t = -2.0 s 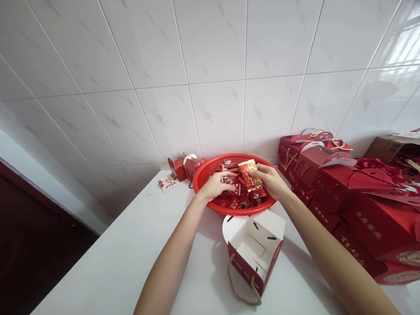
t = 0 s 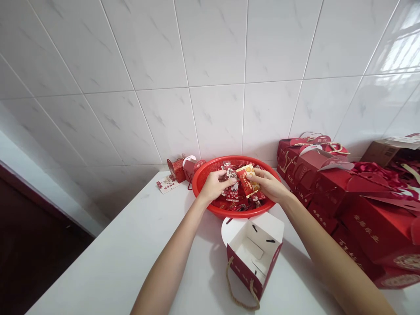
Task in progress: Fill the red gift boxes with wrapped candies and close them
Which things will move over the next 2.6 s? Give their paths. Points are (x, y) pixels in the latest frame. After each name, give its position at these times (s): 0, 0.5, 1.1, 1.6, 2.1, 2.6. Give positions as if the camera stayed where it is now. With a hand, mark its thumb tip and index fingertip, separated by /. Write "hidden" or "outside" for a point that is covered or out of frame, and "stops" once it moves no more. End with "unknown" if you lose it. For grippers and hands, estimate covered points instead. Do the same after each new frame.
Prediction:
bunch of red and gold candy packets: (248, 181) (248, 180) (248, 179) (247, 183) (252, 189) (256, 181)
red and white wrapped candy: (232, 178) (234, 176) (236, 178) (236, 177) (240, 178) (244, 181)
left hand: (241, 179)/(237, 177) (241, 181)/(238, 177) (238, 179)/(236, 177) (237, 178)/(233, 173) (237, 174)/(236, 176) (232, 192)/(238, 193)
right hand: (246, 175)/(242, 172) (245, 177)/(240, 173) (247, 174)/(243, 171) (245, 180)/(239, 176) (244, 181)/(244, 179) (251, 171)/(253, 171)

